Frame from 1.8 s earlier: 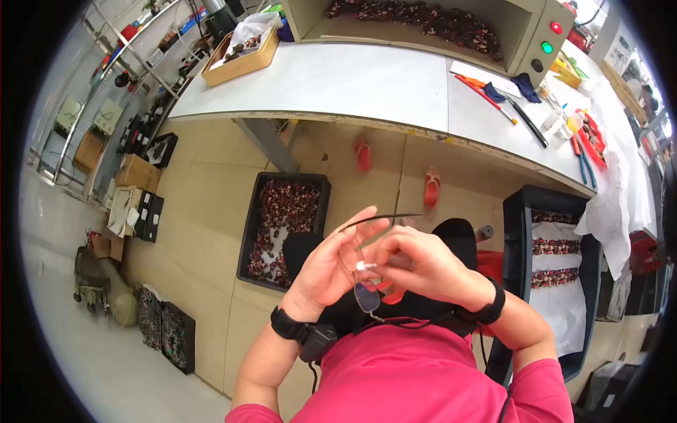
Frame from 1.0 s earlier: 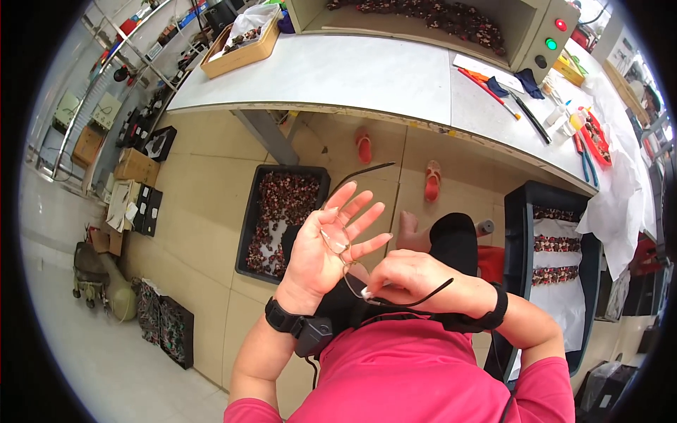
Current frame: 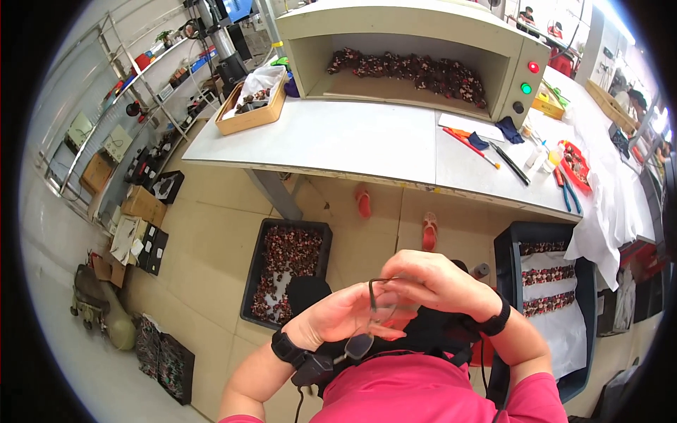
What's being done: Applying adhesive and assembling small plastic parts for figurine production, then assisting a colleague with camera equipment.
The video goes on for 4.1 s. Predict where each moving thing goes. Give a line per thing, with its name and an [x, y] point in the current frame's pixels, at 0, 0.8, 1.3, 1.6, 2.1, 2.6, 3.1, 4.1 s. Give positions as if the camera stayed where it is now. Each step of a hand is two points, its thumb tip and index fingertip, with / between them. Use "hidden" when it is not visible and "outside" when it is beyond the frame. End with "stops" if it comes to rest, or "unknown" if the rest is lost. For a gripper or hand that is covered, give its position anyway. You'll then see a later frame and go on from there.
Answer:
thin-framed eyeglasses: [371, 323] [447, 271] [446, 270] [447, 270] [448, 269] [445, 271] [450, 270] [460, 268]
right hand: [391, 287]/[388, 281] [482, 263]/[481, 265] [482, 264]/[481, 265] [482, 266]/[481, 269] [482, 266]/[481, 269] [480, 269]/[480, 271] [484, 268]/[483, 270] [495, 263]/[493, 265]

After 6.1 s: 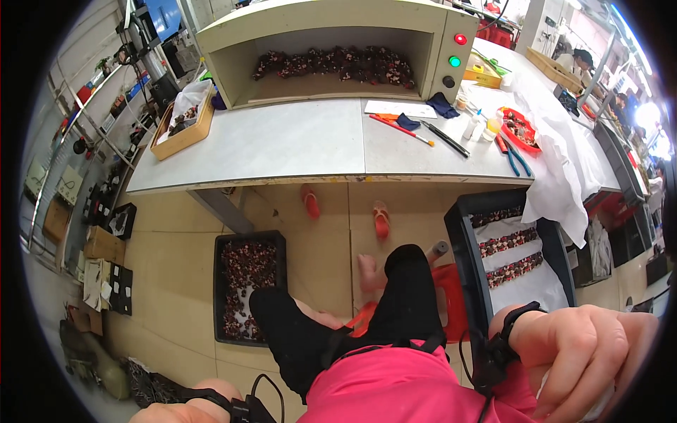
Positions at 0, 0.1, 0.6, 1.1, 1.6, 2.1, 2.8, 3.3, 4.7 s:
small white tissue: [544, 383] [542, 383] [349, 363] [294, 340] [306, 388] [297, 376] hidden hidden hidden

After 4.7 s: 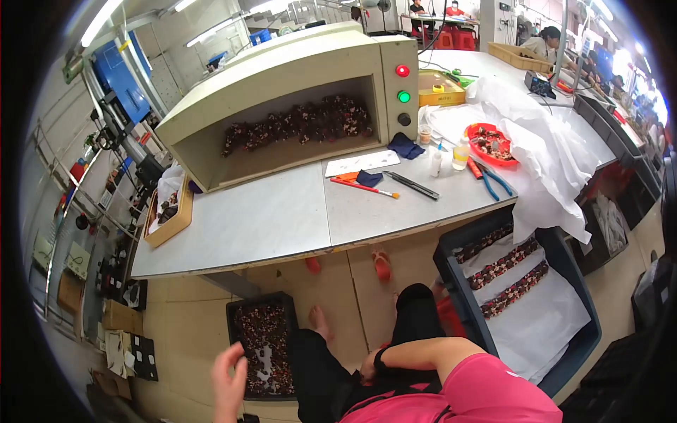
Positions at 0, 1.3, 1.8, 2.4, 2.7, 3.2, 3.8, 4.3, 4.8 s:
left hand: [243, 362]/[239, 349] [249, 253]/[238, 231] [236, 213]/[232, 207] [239, 140]/[234, 138] [239, 150]/[236, 146] [245, 154]/[245, 148] [280, 142]/[283, 137] unknown
right hand: [368, 385]/[368, 381] [353, 308]/[354, 308] [360, 220]/[353, 219] [380, 232]/[376, 230] [382, 233]/[378, 229] [379, 232]/[376, 227] [373, 242]/[370, 239] [382, 234]/[379, 229] [384, 234]/[380, 229]

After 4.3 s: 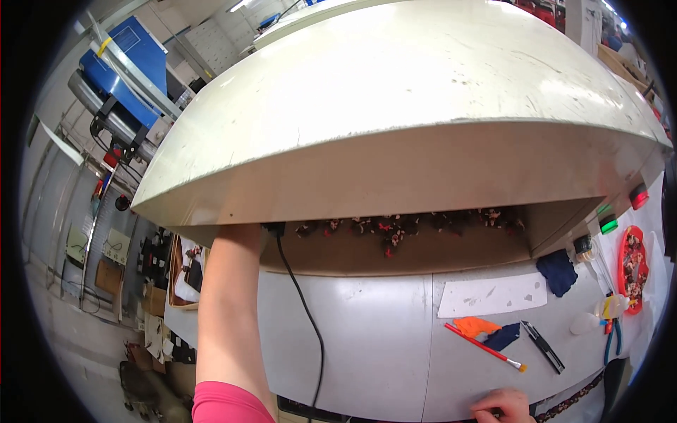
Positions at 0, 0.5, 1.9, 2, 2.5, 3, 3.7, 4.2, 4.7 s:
right hand: [477, 411]/[477, 408] [480, 410]/[479, 407] [471, 409]/[471, 405] [475, 401]/[474, 398] [558, 338]/[550, 343] [557, 328]/[545, 324] [475, 403]/[479, 386] [468, 402]/[470, 389] [469, 397]/[468, 388]

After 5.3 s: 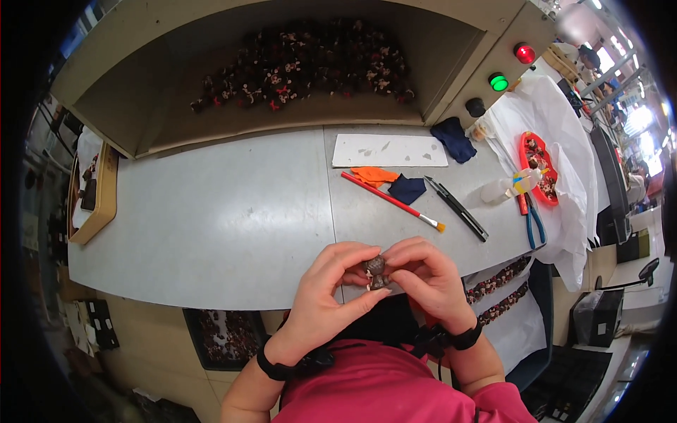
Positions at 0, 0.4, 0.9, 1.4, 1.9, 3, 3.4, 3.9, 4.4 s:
left hand: [380, 295]/[377, 250] [381, 292]/[376, 246] [384, 291]/[377, 244] [388, 289]/[376, 240] [382, 295]/[374, 241] [359, 282]/[370, 235] [357, 279]/[372, 238] [358, 275]/[372, 235] [361, 270]/[371, 239]
right hand: [394, 277]/[391, 261] [393, 280]/[390, 266] [395, 279]/[391, 265] [389, 285]/[390, 271] [385, 288]/[385, 273] [384, 287]/[383, 273] [383, 287]/[381, 274] [383, 285]/[382, 274] [386, 286]/[387, 270]

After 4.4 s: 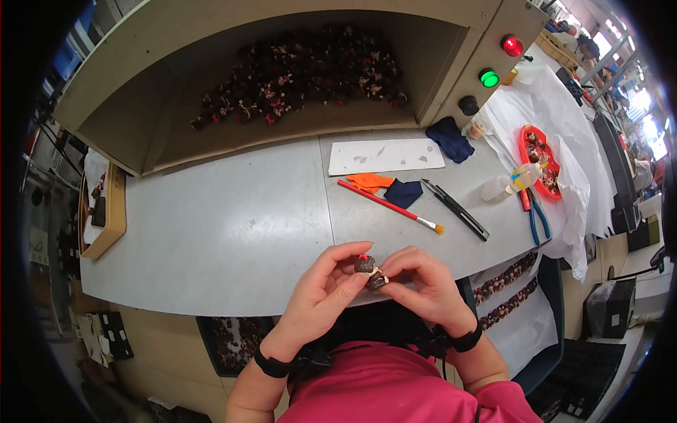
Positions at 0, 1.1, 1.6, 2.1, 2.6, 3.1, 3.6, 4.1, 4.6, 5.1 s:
small brown figurine with red bow: [370, 272] [372, 274] [356, 278] [366, 280] [356, 272] [366, 279] [369, 281] [369, 282] hidden hidden
white glue bottle with blue needle tip: [495, 187] [495, 187] [495, 187] [495, 187] [495, 187] [494, 290] [453, 292] stops
left hand: [358, 275]/[368, 244] [357, 261]/[372, 257] [341, 262]/[355, 258] [354, 275]/[366, 261] [347, 274]/[356, 252] [346, 270]/[366, 260] [350, 275]/[372, 265] [351, 276]/[371, 265] unknown
right hand: [385, 290]/[386, 274] [382, 292]/[387, 270] [389, 285]/[394, 273] [532, 192]/[553, 185] [476, 195]/[492, 182] [473, 299]/[491, 274] [442, 309]/[461, 283] [434, 308]/[456, 284] stops

